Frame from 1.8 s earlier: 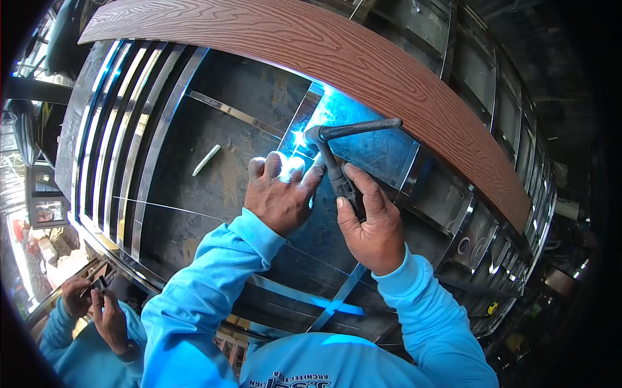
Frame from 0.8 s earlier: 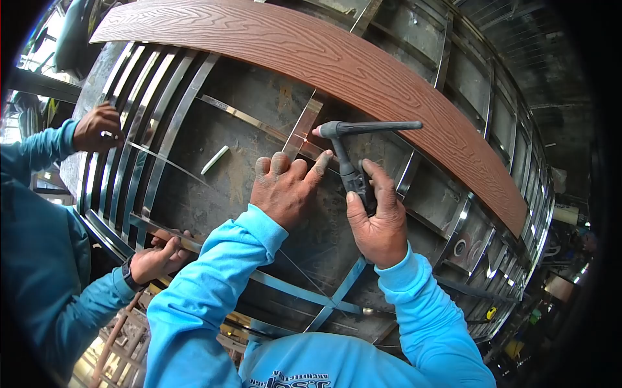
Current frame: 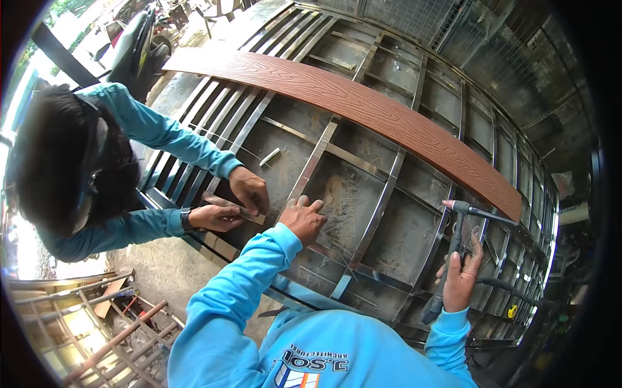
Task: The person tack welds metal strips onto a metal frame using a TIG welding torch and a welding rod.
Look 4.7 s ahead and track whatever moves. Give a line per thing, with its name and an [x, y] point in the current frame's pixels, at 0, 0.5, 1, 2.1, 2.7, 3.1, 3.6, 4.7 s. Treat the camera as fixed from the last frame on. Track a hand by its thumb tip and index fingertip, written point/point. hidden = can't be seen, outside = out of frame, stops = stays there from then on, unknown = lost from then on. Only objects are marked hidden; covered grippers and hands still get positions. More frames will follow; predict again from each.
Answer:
TIG welding torch: [457, 236] [489, 248] [513, 277] [416, 259] [300, 243] [302, 234] [306, 232] [298, 233]
thin welding rod: [272, 169] [291, 197] [337, 262] [290, 258] [266, 268] [258, 267] stops
left hand: [314, 229]/[318, 223] [358, 134]/[376, 115] unknown
right hand: [456, 254]/[471, 235] [485, 272]/[501, 254] [507, 294]/[522, 280] [415, 283]/[441, 252] [307, 267]/[317, 233] [310, 252]/[310, 225] [312, 250]/[314, 223] [309, 251]/[306, 227]

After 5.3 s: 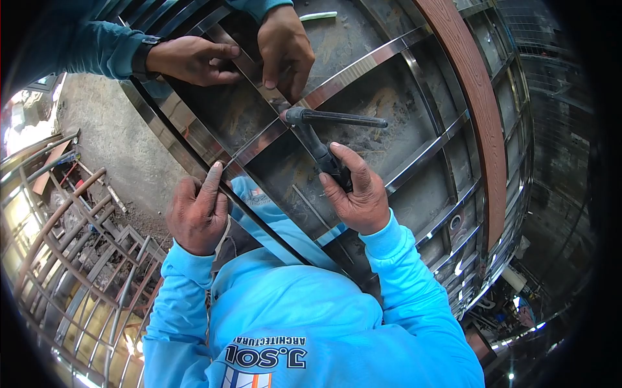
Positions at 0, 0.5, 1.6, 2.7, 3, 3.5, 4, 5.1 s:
TIG welding torch: [316, 145] [317, 146] [314, 145] [407, 233] [417, 233] [423, 252] stops
thin welding rod: [224, 167] [224, 167] [224, 166] [279, 190] [252, 173] [250, 175] [318, 211] [280, 169]
left hand: [214, 195]/[218, 164] [212, 194]/[218, 163] [211, 193]/[218, 164] [266, 223]/[267, 203] [235, 208]/[241, 183] [234, 199]/[243, 183] [295, 228]/[303, 216] [257, 195]/[268, 177]
right hand: [324, 179]/[335, 143] [323, 178]/[337, 142] [323, 178]/[333, 142] [393, 249]/[420, 230] [398, 238]/[427, 235] [412, 326]/[433, 307] unknown

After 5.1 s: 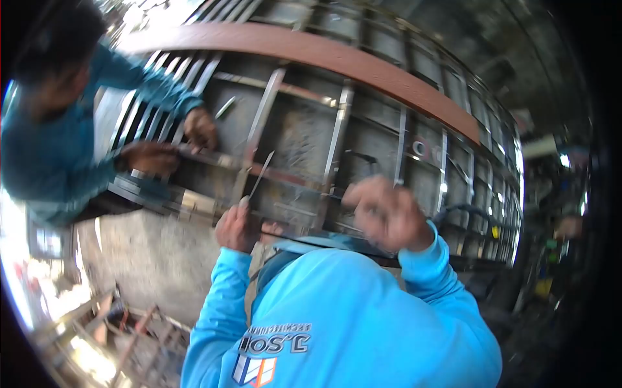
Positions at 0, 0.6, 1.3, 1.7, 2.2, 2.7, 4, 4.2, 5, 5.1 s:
TIG welding torch: [374, 169] [371, 176] [268, 148] [192, 138] [192, 143] [191, 146] [190, 148] [189, 149] [290, 139] [344, 143]
thin welding rod: [253, 192] [203, 168] [179, 205] [171, 196] [162, 184] [165, 183] [164, 184] [164, 183] [166, 181] [170, 181]
left hand: [252, 216]/[248, 199] [206, 181]/[199, 173] [184, 215]/[176, 205] [178, 206]/[169, 195] [171, 191]/[162, 181] [171, 192]/[163, 182] [169, 193]/[163, 182] [168, 192]/[162, 181] [169, 191]/[163, 183] [175, 191]/[167, 183]
right hand: [357, 226]/[354, 201] [363, 196]/[376, 174] [275, 184]/[287, 123] [198, 156]/[193, 119] [205, 158]/[192, 132] [202, 158]/[190, 136] [200, 159]/[189, 139] [199, 161]/[187, 141] [297, 162]/[301, 119] [350, 169]/[364, 124]

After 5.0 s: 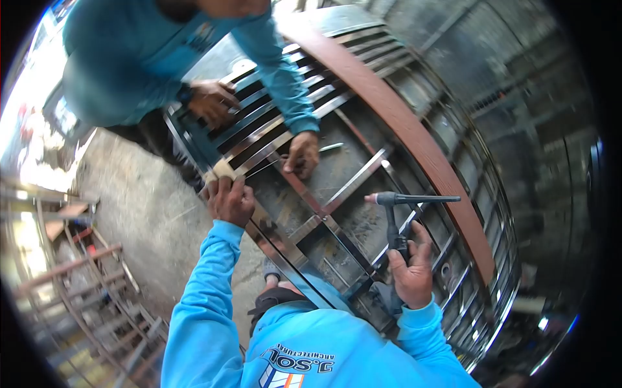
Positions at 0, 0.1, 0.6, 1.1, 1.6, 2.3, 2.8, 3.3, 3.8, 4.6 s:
TIG welding torch: [393, 228] [427, 255] [495, 349] [490, 358] [496, 334] [495, 253] [483, 244] [483, 244] [411, 183] [422, 191]
thin welding rod: [245, 178] [250, 181] [289, 224] [343, 222] [404, 196] [402, 191] [400, 191] [398, 197] [377, 185] [389, 189]
left hand: [242, 189]/[241, 177] [248, 193]/[247, 181] [283, 235]/[286, 222] [330, 235]/[333, 225] [400, 195]/[397, 191] [393, 199]/[391, 194] [391, 199]/[388, 195] [389, 208]/[392, 198] [368, 197]/[375, 186] [375, 204]/[389, 186]
right hand: [392, 252]/[415, 222] [422, 278]/[450, 250] [484, 361]/[502, 355] [479, 371]/[493, 365] [484, 349]/[501, 345] [490, 266]/[508, 262] [478, 257]/[496, 251] [477, 256]/[493, 251] [407, 200]/[423, 186] [417, 205]/[432, 195]

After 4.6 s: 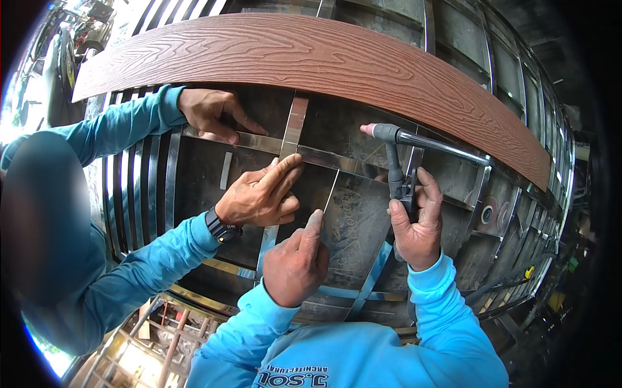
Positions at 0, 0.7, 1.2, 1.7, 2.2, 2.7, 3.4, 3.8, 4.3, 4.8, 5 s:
TIG welding torch: [395, 170] [349, 172] [338, 169] [331, 170] [332, 169] [330, 170] [334, 169] [330, 170] [394, 185] [499, 307] [497, 326]
thin welding rod: [326, 206] [283, 190] [289, 165] [286, 168] [287, 168] [287, 169] [287, 169] [286, 170] [305, 164] hidden hidden
left hand: [313, 245]/[319, 209] [278, 231]/[279, 191] [294, 199]/[306, 160] [289, 196]/[305, 160] [282, 206]/[293, 158] [283, 206]/[295, 159] [287, 202]/[306, 161] [285, 200]/[300, 165] [303, 202]/[296, 179] [359, 175]/[354, 165] [314, 123]/[311, 110]
right hand: [392, 205]/[419, 169] [356, 213]/[373, 175] [346, 208]/[360, 166] [340, 207]/[350, 168] [341, 206]/[351, 168] [340, 207]/[348, 167] [342, 206]/[352, 167] [340, 208]/[346, 170] [393, 225]/[417, 188] [479, 331]/[509, 309] [477, 346]/[500, 327]

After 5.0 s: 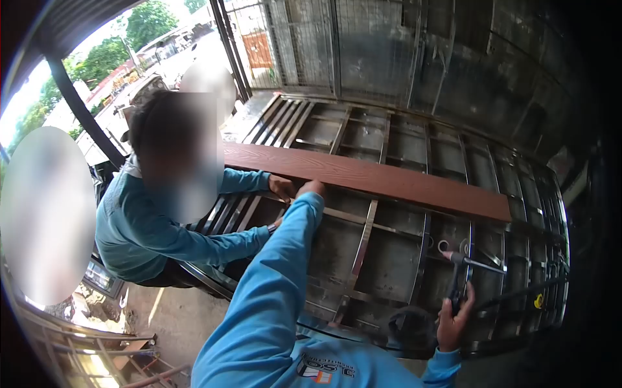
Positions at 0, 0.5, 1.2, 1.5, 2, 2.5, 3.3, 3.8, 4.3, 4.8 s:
TIG welding torch: [456, 279] [442, 300] [436, 303] [429, 301] [324, 251] [335, 230] [337, 220] stops
thin welding rod: hidden hidden [289, 285] [272, 254] [326, 275] [311, 254] [315, 240] stops
left hand: [323, 191]/[322, 189] [345, 289]/[346, 278] [279, 301]/[281, 291] [265, 265]/[267, 260] [326, 275]/[328, 277] [302, 224]/[303, 229] [299, 204]/[301, 208] [299, 202]/[301, 207] [299, 203]/[301, 207] [296, 207]/[299, 211]
right hand: [447, 304]/[465, 285] [438, 317]/[454, 302] [428, 319]/[446, 307] [417, 315]/[440, 306] [315, 270]/[344, 256] [326, 244]/[352, 230] [328, 232]/[353, 218] [327, 232]/[350, 218] stops

